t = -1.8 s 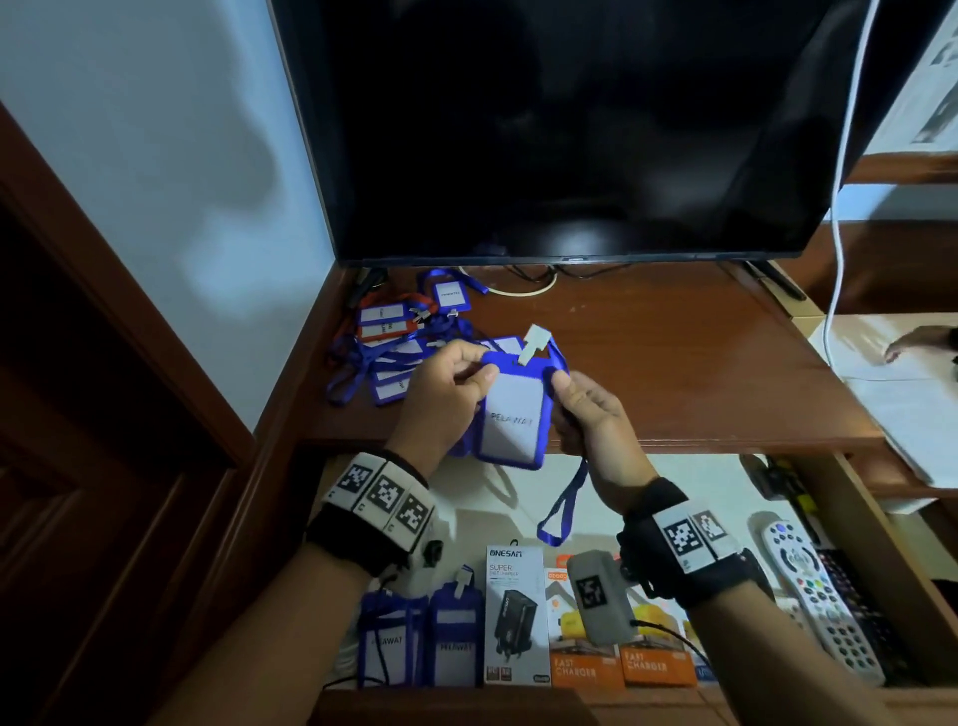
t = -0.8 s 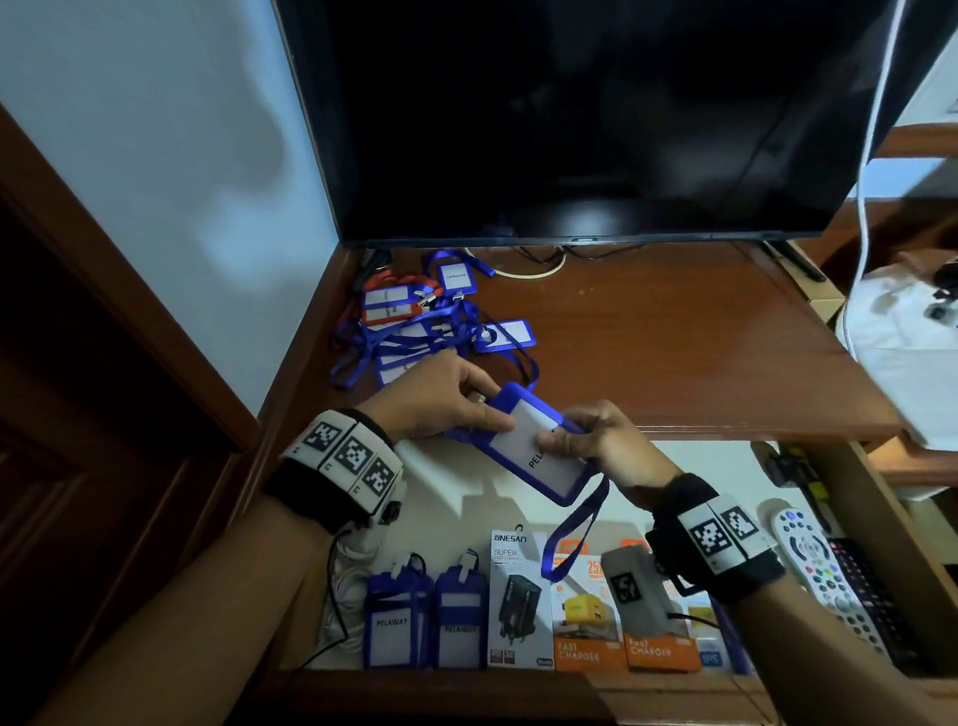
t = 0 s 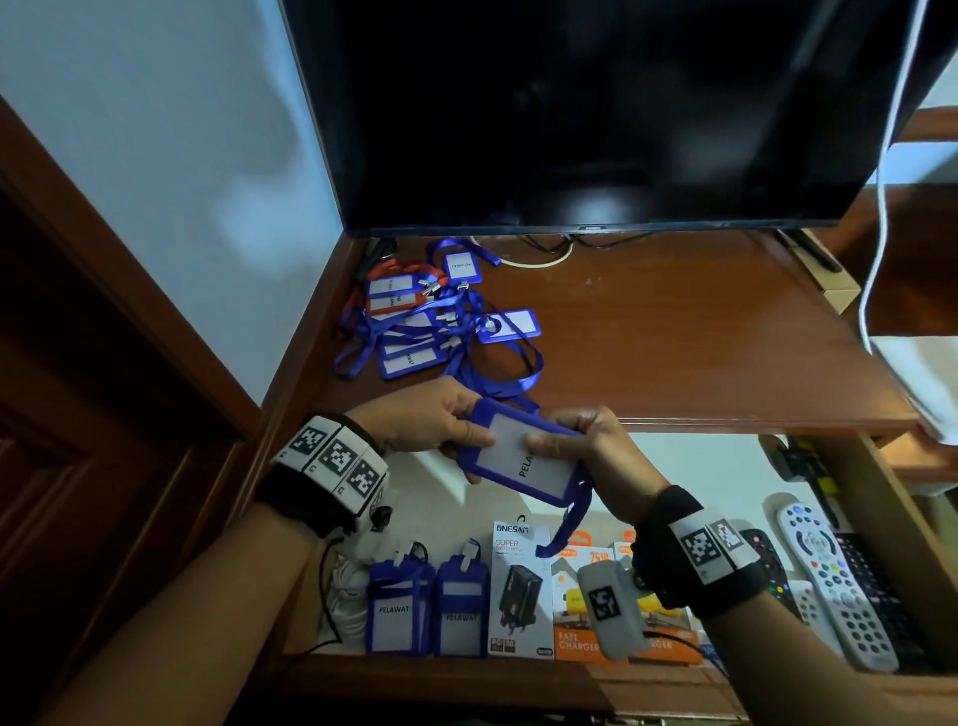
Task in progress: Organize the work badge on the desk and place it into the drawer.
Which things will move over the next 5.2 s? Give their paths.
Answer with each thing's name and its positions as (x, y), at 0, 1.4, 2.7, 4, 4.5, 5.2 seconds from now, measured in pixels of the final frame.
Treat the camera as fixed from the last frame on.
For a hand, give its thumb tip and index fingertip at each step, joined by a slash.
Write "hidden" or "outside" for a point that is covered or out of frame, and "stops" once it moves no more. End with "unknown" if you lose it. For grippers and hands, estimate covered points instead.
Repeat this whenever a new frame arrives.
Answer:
blue badge holder with lanyard: (524, 452) (524, 497) (503, 463) (519, 415) (461, 496) (405, 589)
blue badge holder with lanyard: (509, 325) (509, 325) (509, 325) (509, 325) (509, 325) (544, 342)
left hand: (493, 437)/(509, 434) (493, 464)/(493, 465) (472, 442)/(471, 438) (475, 415)/(487, 410) (446, 486)/(436, 491) (408, 562)/(400, 557)
right hand: (523, 443)/(523, 448) (535, 421)/(560, 445) (493, 402)/(524, 433) (512, 400)/(490, 417) (501, 385)/(498, 387) (570, 376)/(563, 350)

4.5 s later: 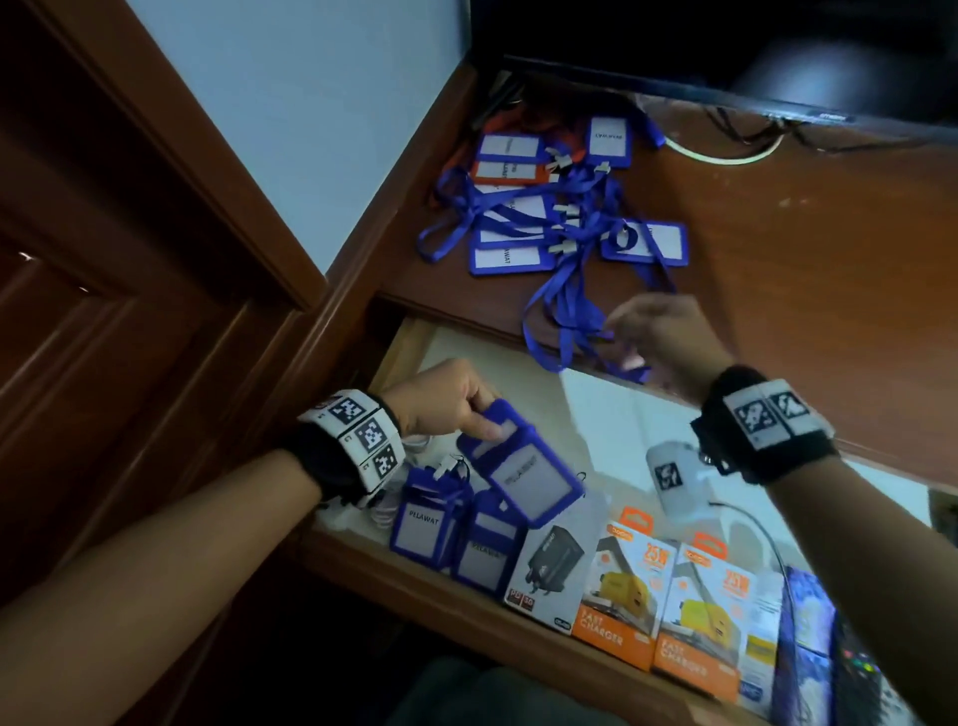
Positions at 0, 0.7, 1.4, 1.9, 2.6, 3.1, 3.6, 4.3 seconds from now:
blue badge holder with lanyard: (521, 464) (436, 518) (445, 530) stops
blue badge holder with lanyard: (645, 242) (690, 282) (734, 382) (846, 334) outside outside outside (756, 623)
left hand: (506, 438)/(493, 442) (446, 488)/(440, 478) (601, 380)/(598, 340) (770, 337)/(772, 307) (760, 26)/(736, 65) (673, 31)/(634, 11) (957, 335)/(897, 400) (768, 550)/(784, 532)
right hand: (613, 332)/(609, 335) (708, 338)/(711, 299) (758, 422)/(762, 400) (886, 355)/(906, 345) outside outside outside (838, 551)/(814, 488)

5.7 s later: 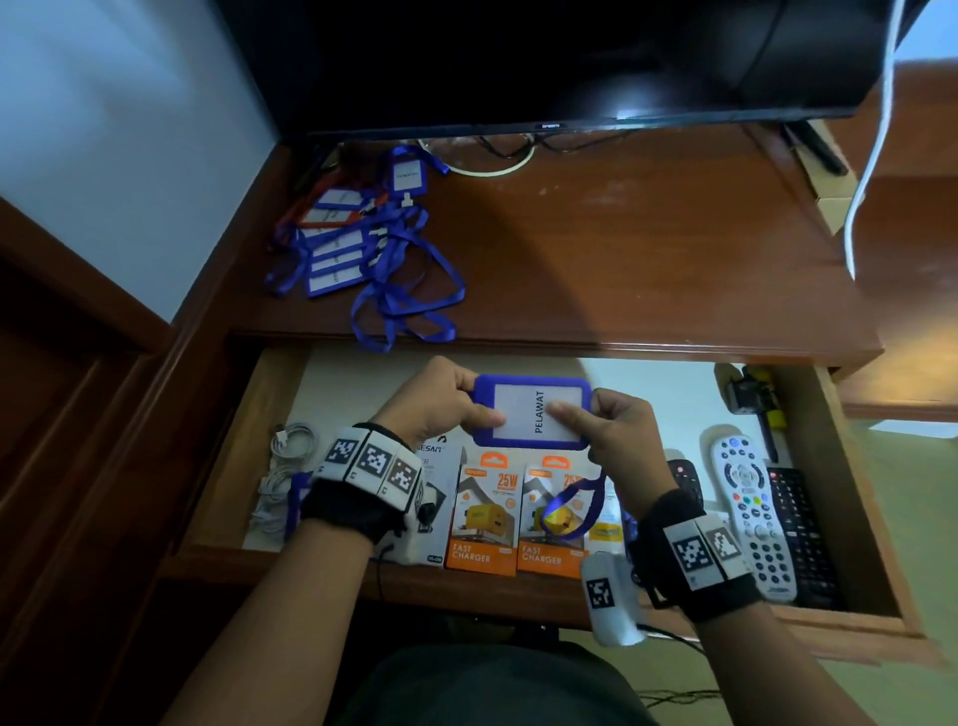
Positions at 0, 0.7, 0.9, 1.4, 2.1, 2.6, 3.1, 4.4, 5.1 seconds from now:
blue badge holder with lanyard: (531, 412) (567, 409) (578, 434) (572, 394) (540, 374) (484, 426) (270, 309) (225, 454) (251, 443)
blue badge holder with lanyard: (337, 278) (337, 278) (337, 278) (337, 278) (337, 278) (337, 278) (337, 278) (337, 278) (375, 321)
left hand: (499, 423)/(497, 412) (534, 415)/(519, 407) (532, 436)/(526, 426) (514, 403)/(533, 377) (508, 388)/(502, 381) (461, 428)/(471, 418) (328, 316)/(346, 292) (350, 488)/(332, 481) (328, 349)/(335, 343)
right hand: (551, 403)/(579, 426) (556, 380)/(572, 407) (564, 391)/(578, 405) (557, 395)/(565, 406) (514, 405)/(519, 435) (496, 386)/(515, 410) (346, 345)/(366, 346) (330, 312)/(331, 268) (390, 359)/(381, 321)

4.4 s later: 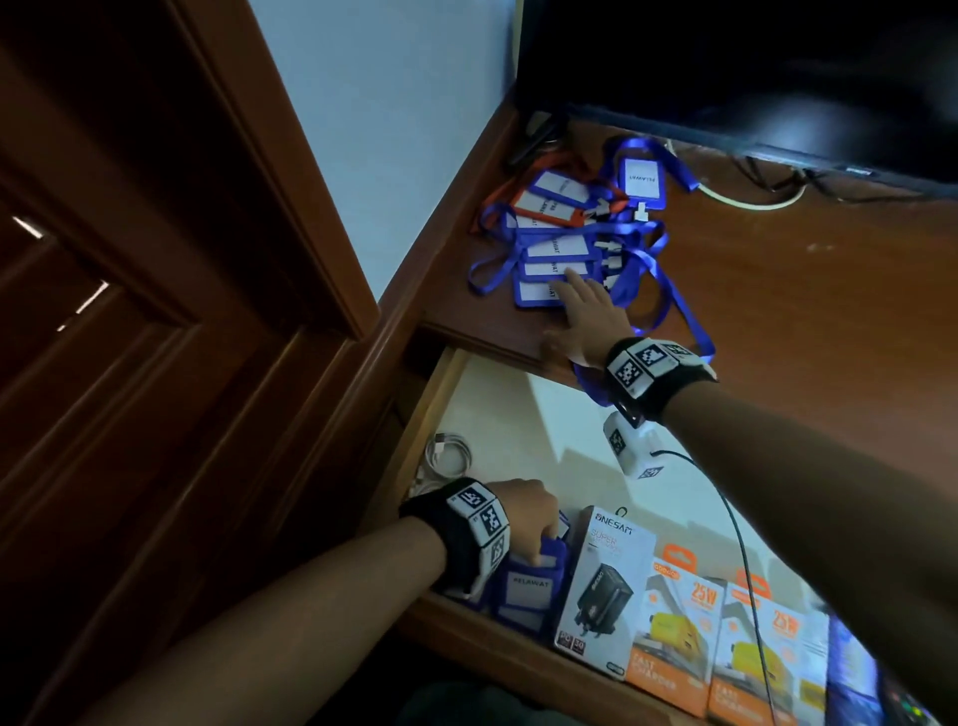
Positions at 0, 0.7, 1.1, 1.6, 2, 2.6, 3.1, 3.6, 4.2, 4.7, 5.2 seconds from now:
blue badge holder with lanyard: (545, 290) (584, 354) (611, 379) (928, 278) outside hidden outside outside outside outside outside
left hand: (537, 558)/(525, 547) (552, 389)/(562, 385) (569, 343)/(580, 304) (580, 338)/(577, 286) outside outside outside outside outside outside outside
right hand: (544, 334)/(553, 279) (601, 411)/(599, 362) (626, 428)/(625, 394) outside outside unknown

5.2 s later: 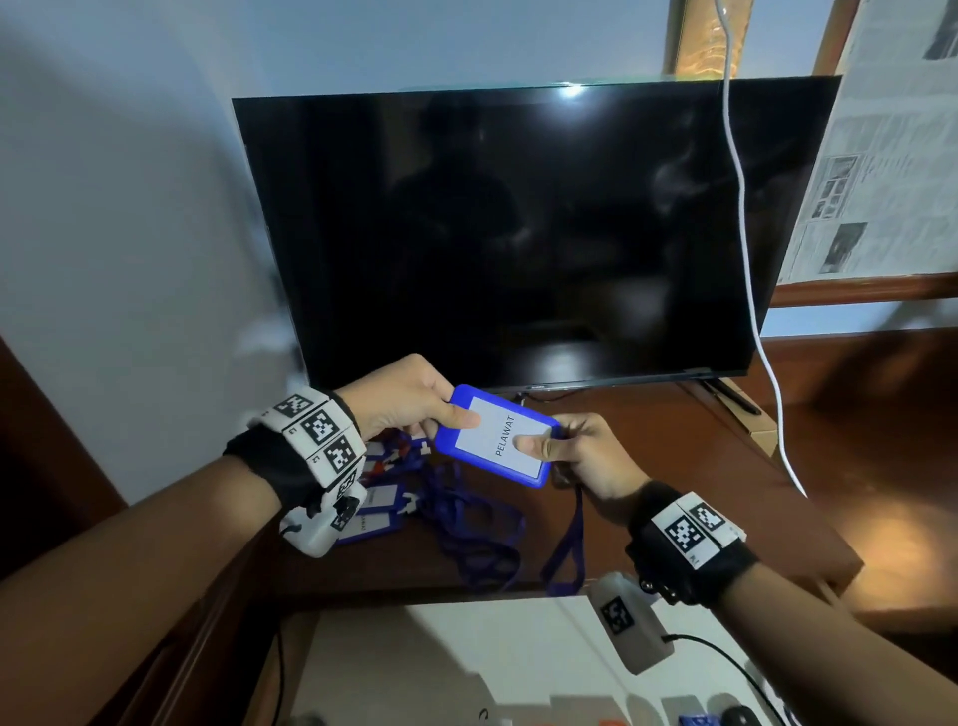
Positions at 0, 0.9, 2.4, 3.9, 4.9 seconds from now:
blue badge holder with lanyard: (498, 436) (488, 449) (480, 520) (421, 589) outside
left hand: (474, 424)/(467, 424) (461, 458)/(454, 463) (452, 529)/(456, 526) (385, 596)/(399, 581) outside
right hand: (517, 441)/(513, 442) (499, 523)/(514, 546) (491, 568)/(512, 604) (396, 615)/(385, 612) (377, 580)/(392, 536)

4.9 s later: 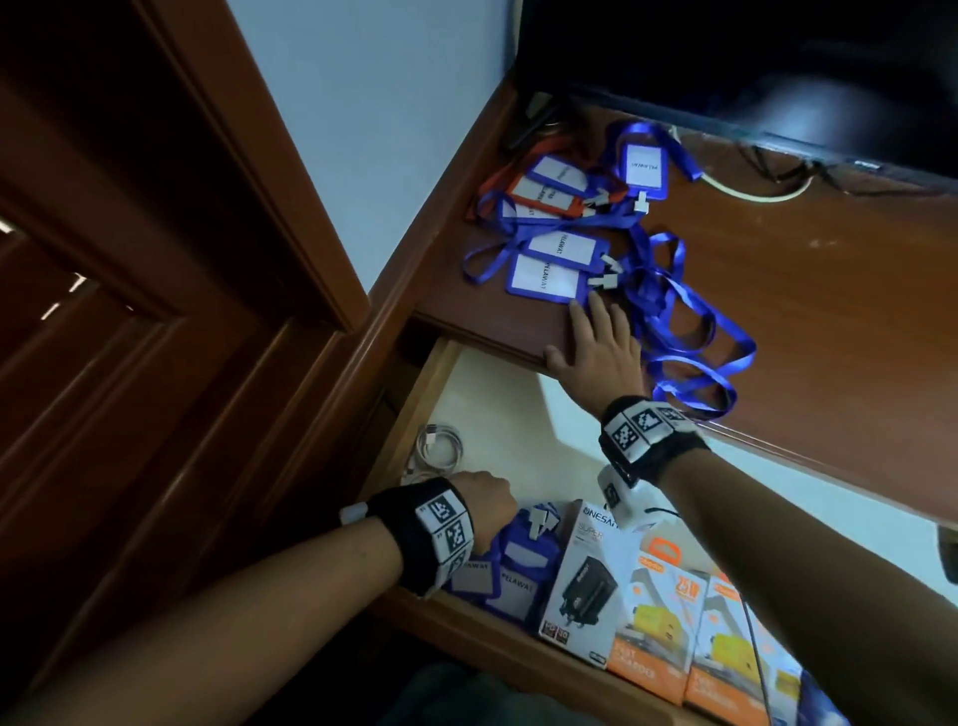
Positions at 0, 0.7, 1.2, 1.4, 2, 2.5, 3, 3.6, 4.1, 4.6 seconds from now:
blue badge holder with lanyard: (546, 278) (574, 332) (582, 348) (592, 357) (546, 427) (579, 455) (537, 314) (700, 423) (844, 559) (894, 674)
left hand: (485, 533)/(484, 520) (484, 530)/(492, 517) (482, 514)/(498, 510) (486, 525)/(496, 508) (488, 448)/(487, 441) (583, 467)/(573, 457) (539, 326)/(541, 300) (694, 441)/(688, 421) (836, 557)/(843, 534) (882, 683)/(888, 566)
right hand: (549, 349)/(576, 306) (591, 403)/(599, 371) (622, 394)/(616, 382) (633, 383)/(630, 381) (575, 451)/(575, 447) (620, 464)/(603, 452) (746, 440)/(734, 449) (754, 474)/(767, 414) (932, 542)/(874, 528) (880, 653)/(888, 649)

